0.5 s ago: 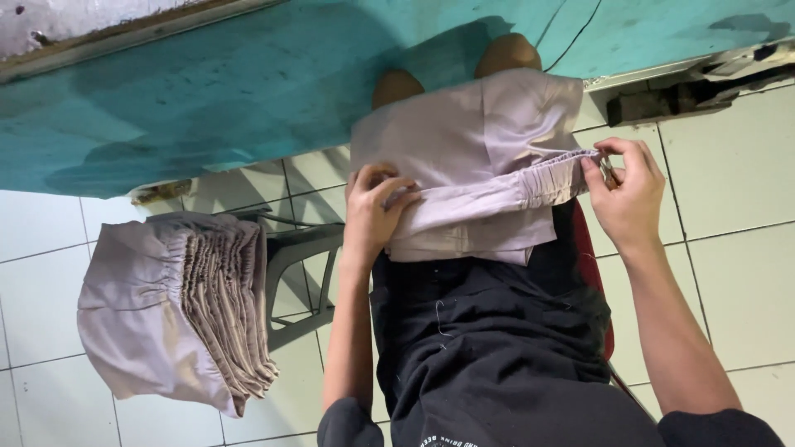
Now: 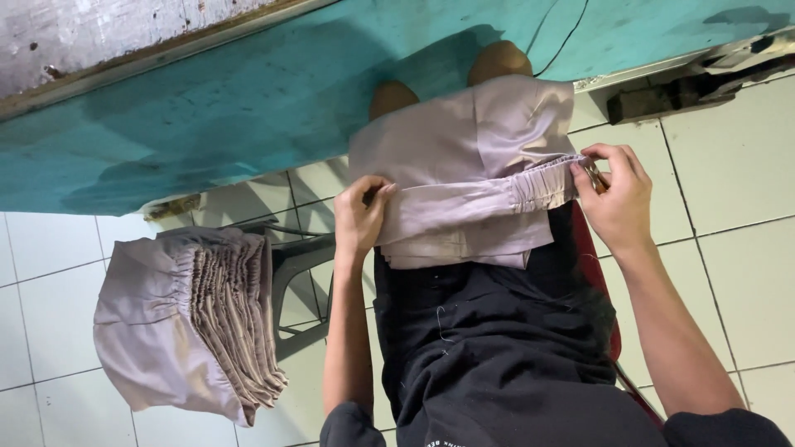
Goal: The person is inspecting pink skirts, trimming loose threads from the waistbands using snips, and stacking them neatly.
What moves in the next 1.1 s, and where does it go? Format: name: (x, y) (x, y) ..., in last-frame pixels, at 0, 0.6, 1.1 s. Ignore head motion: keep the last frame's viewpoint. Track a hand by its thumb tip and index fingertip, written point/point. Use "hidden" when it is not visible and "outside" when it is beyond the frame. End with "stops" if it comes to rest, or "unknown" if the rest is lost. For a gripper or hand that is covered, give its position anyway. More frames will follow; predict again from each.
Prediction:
yellow thread snips: (596, 176) (437, 225) (467, 257)
left hand: (392, 187)/(391, 190) (395, 205)/(387, 205) (410, 251)/(407, 255)
right hand: (577, 166)/(587, 152) (441, 240)/(448, 223) (459, 265)/(470, 247)

